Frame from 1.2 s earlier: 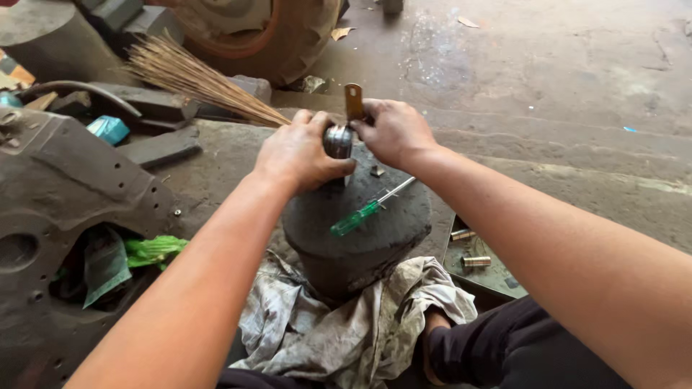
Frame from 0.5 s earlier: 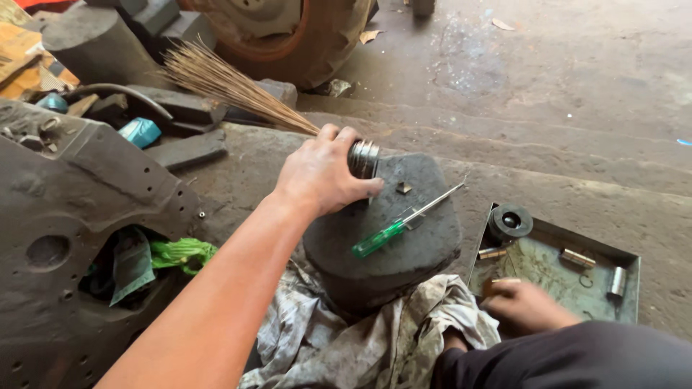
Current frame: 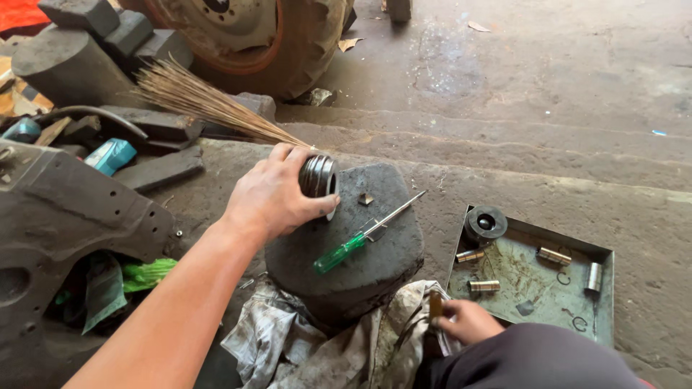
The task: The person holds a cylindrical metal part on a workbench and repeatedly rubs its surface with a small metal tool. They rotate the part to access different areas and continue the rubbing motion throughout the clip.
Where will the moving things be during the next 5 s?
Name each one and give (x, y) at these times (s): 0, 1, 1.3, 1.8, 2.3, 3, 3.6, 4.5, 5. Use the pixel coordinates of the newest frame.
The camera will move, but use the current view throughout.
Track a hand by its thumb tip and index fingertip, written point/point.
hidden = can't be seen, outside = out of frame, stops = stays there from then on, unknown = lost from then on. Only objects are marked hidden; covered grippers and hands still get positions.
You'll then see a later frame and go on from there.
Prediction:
grooved metal piston: (317, 178) (325, 184) (324, 189) (338, 168) (332, 168) (336, 158) (341, 161) (345, 159) (348, 168)
flat brass-colored metal blade: (437, 313) hidden hidden (484, 177) (333, 129) (351, 125) (361, 125) (360, 144) (377, 133)
left hand: (336, 203)/(309, 152) (343, 211)/(317, 158) (343, 212)/(315, 162) (355, 193)/(325, 143) (355, 199)/(326, 149) (359, 185)/(328, 142) (360, 189)/(333, 144) (364, 194)/(335, 146) (365, 197)/(334, 149)
right hand: (430, 327)/(426, 317) (435, 284)/(431, 269) (427, 279)/(425, 268) (476, 193)/(478, 190) (331, 141)/(326, 131) (351, 145)/(350, 134) (355, 144)/(353, 133) (362, 169)/(357, 156) (369, 159)/(369, 149)

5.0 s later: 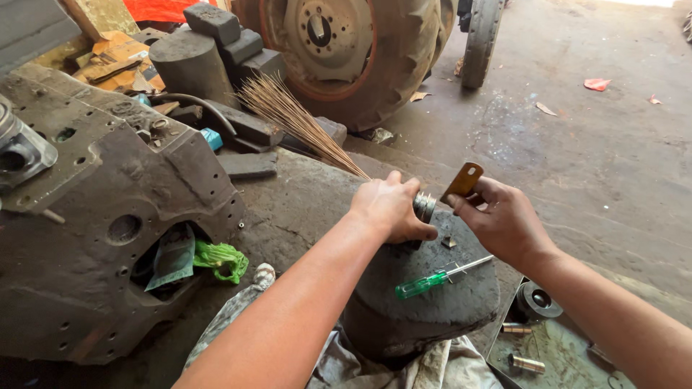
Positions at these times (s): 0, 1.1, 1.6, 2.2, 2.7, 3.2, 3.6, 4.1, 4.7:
flat brass-colored metal blade: (461, 185) (452, 186) (447, 181) (444, 195) (441, 206) (443, 212) (447, 194) (447, 201) (448, 191)

